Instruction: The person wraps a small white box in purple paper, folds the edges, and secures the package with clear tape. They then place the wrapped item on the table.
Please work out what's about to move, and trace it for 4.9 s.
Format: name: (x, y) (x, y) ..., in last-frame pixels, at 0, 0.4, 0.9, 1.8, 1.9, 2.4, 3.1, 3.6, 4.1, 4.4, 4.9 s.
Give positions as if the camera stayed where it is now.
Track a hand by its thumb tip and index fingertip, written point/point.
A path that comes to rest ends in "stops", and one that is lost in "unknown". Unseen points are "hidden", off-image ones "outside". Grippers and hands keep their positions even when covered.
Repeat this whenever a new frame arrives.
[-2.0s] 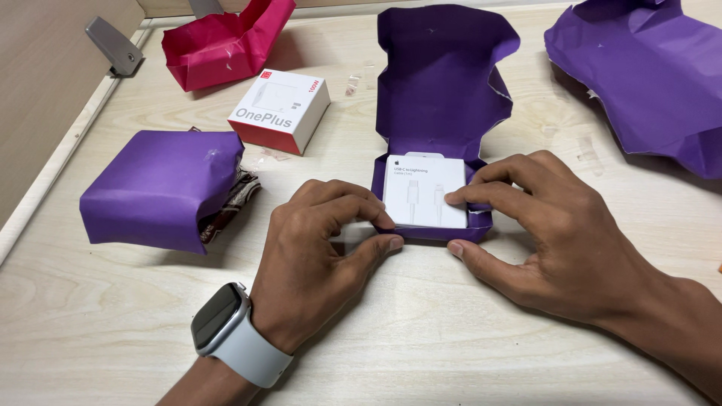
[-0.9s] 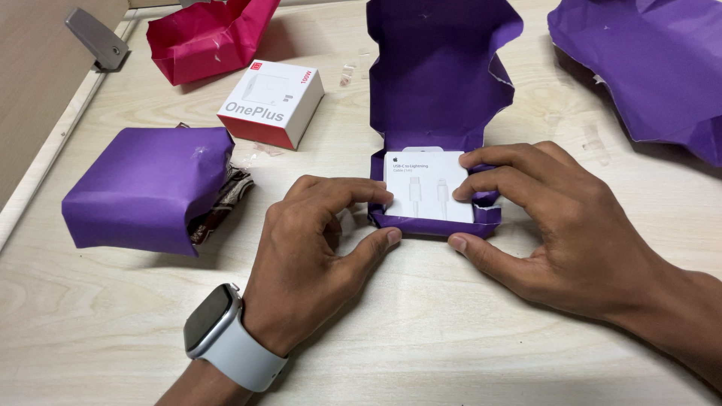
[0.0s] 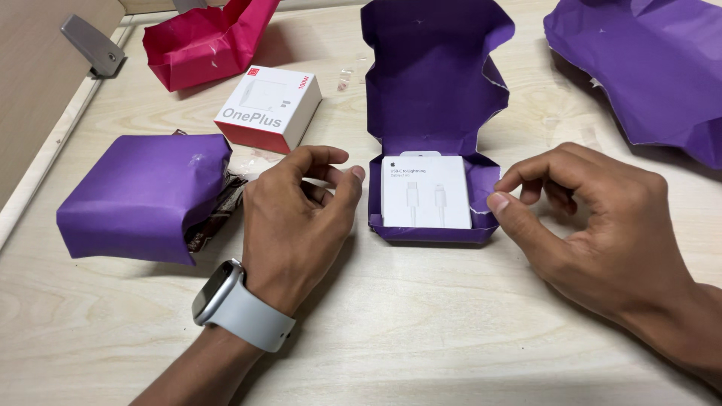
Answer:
small white Apple cable box: (425, 193) (423, 189) (422, 185) (423, 174) (422, 173) (421, 171) (418, 165) stops
purple wrapping paper: (432, 132) (428, 130) (420, 129) (424, 123) (422, 122) (424, 122) (416, 119) (422, 118) (449, 122) (461, 124) (466, 124)
left hand: (351, 173)/(337, 165) (359, 182)/(354, 174) (371, 197)/(368, 182) (392, 231)/(376, 185) (392, 229)/(378, 187) (383, 217)/(372, 178) (379, 213)/(377, 189) (401, 227)/(382, 177) (383, 208)/(369, 171) (379, 195)/(339, 143) (439, 251)/(361, 159)
right hand: (495, 206)/(507, 198) (502, 217)/(505, 207) (495, 206)/(497, 201) (502, 211)/(489, 202) (495, 205)/(485, 189) (493, 215)/(487, 207) (482, 213)/(474, 188) (502, 215)/(490, 163) (486, 237)/(475, 182) (472, 238)/(465, 202) (541, 177)/(579, 75)

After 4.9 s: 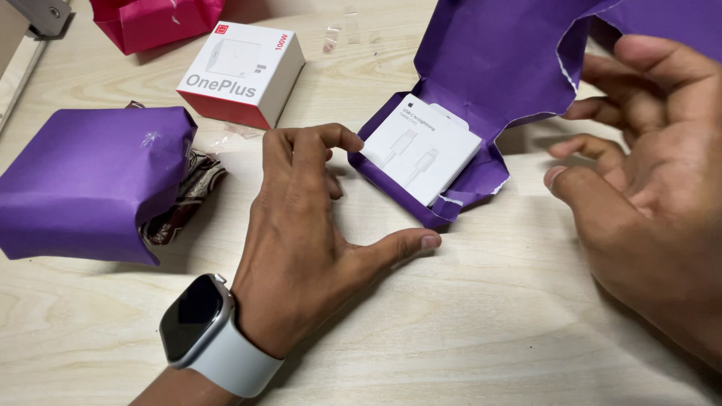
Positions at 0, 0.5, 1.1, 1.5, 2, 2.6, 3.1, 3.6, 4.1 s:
small white Apple cable box: (420, 150) (420, 162) (400, 158) (390, 169) (385, 147) (384, 146) hidden hidden hidden
purple wrapping paper: (474, 101) (476, 108) (435, 132) (404, 124) (417, 125) (424, 132) (404, 135) (389, 144) (389, 149)
left hand: (440, 249)/(350, 143) (434, 259)/(374, 154) (402, 244)/(358, 132) (369, 215)/(339, 116) (363, 208)/(373, 152) (349, 202)/(345, 127) (382, 183)/(350, 142) (359, 191)/(353, 170) (369, 201)/(351, 174)
right hand: (560, 164)/(616, 38) (532, 174)/(533, 62) (530, 169)/(479, 131) (483, 193)/(458, 146) (493, 146)/(471, 112) (476, 138)/(465, 99) (466, 145)/(457, 104) (448, 167)/(449, 109) (444, 173)/(462, 115)

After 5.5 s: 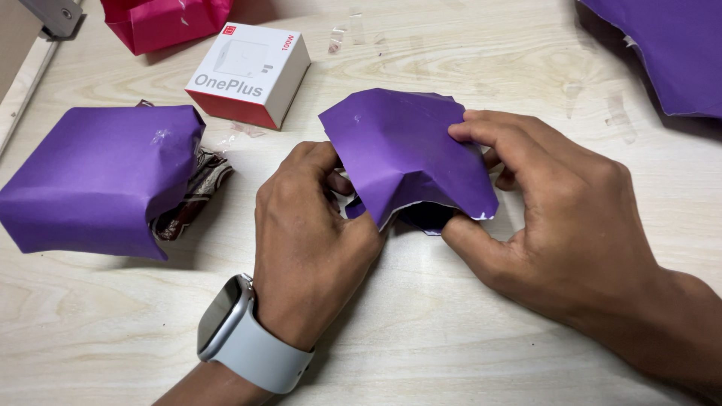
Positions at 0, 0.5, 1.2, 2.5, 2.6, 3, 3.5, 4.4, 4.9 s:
purple wrapping paper: (408, 156) (408, 159) (406, 159) (402, 181) (405, 194) (410, 216) (435, 218) (452, 208) (453, 212)
left hand: (393, 191)/(366, 164) (395, 193)/(369, 184) (392, 196)/(376, 179) (309, 149)/(298, 92) (314, 146)/(311, 120) (349, 153)/(353, 165) (384, 217)/(380, 221) (403, 255)/(403, 238) (386, 220)/(370, 209)
right hand: (450, 219)/(461, 134) (440, 222)/(458, 143) (446, 207)/(459, 144) (496, 219)/(449, 158) (499, 213)/(444, 161) (509, 215)/(435, 171) (451, 212)/(451, 168) (452, 204)/(456, 161) (453, 210)/(451, 161)

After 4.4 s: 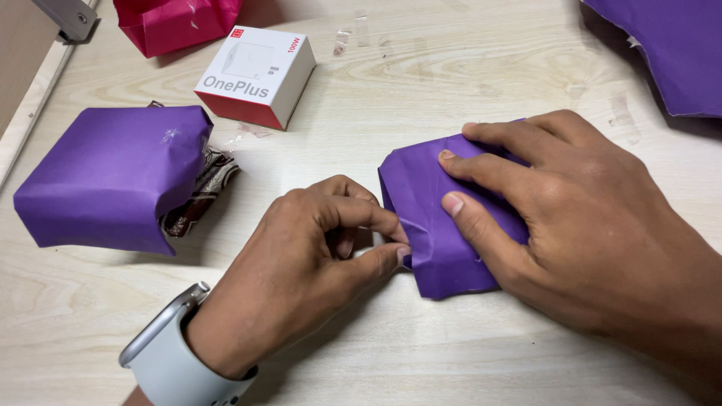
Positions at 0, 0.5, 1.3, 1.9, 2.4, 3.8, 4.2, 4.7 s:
purple wrapping paper: (457, 212) (458, 216) (459, 220) (459, 221) (456, 225) (425, 171) (424, 171) (419, 175)
left hand: (407, 260)/(408, 242) (390, 223)/(374, 212) (377, 174)/(391, 156) (390, 181)/(390, 158) (378, 166)/(382, 151) (359, 197)/(407, 159) (332, 205)/(412, 164) (327, 208)/(400, 159)
right hand: (457, 208)/(461, 164) (458, 214)/(457, 164) (461, 223)/(462, 167) (460, 223)/(462, 168) (458, 228)/(463, 171) (488, 220)/(454, 167) (512, 215)/(451, 170) (465, 210)/(441, 182)

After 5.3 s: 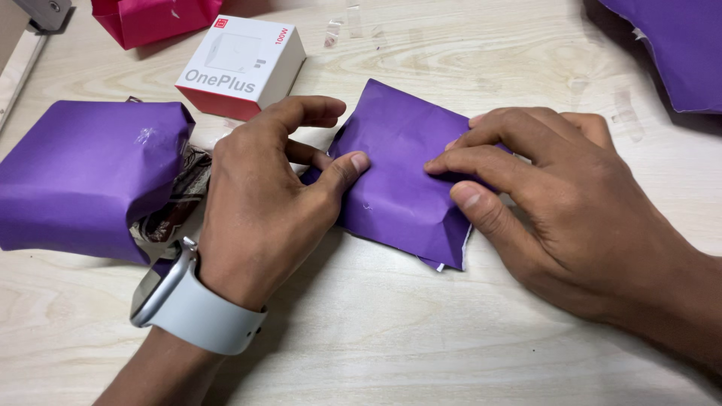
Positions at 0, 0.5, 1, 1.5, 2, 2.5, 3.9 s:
left hand: (358, 165)/(333, 116) (323, 153)/(325, 114) (316, 166)/(314, 156) (309, 178)/(315, 169) (324, 164)/(318, 162) (348, 198)/(325, 176) (371, 189)/(296, 99)
right hand: (465, 198)/(443, 176) (460, 200)/(436, 174) (451, 200)/(433, 174) (459, 202)/(438, 173) (425, 287)/(433, 171) (429, 256)/(437, 170) (446, 190)/(442, 171)

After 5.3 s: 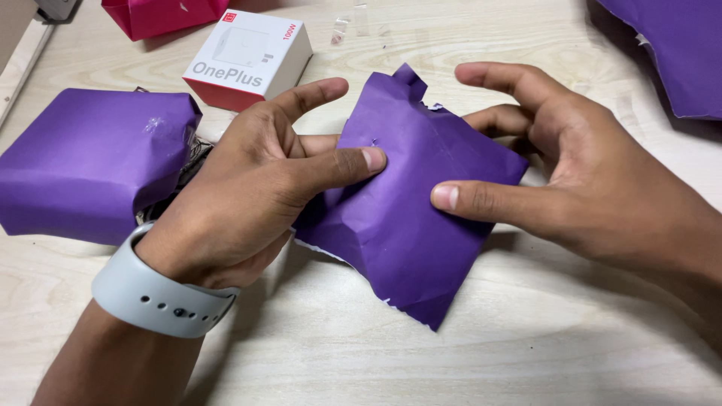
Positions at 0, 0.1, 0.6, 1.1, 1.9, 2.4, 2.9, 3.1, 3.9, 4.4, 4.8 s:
purple wrapping paper: (406, 196) (409, 200) (425, 133) (438, 112) (439, 124) (435, 120) (443, 129) (442, 124) (446, 113) (442, 103) (439, 102)
left hand: (373, 163)/(334, 94) (376, 165)/(346, 81) (357, 97)/(358, 149) (393, 111)/(394, 122) (393, 129)/(398, 91) (391, 137)/(391, 82) (377, 129)/(334, 146) (391, 128)/(368, 111) (410, 174)/(395, 169) (420, 168)/(410, 155) (422, 180)/(401, 163)
right hand: (443, 204)/(459, 79) (446, 194)/(441, 94) (461, 151)/(447, 97) (462, 159)/(468, 90) (478, 133)/(468, 111) (477, 135)/(477, 88) (479, 154)/(480, 82) (473, 168)/(467, 115) (525, 109)/(526, 43) (495, 165)/(487, 136) (487, 180)/(476, 159)

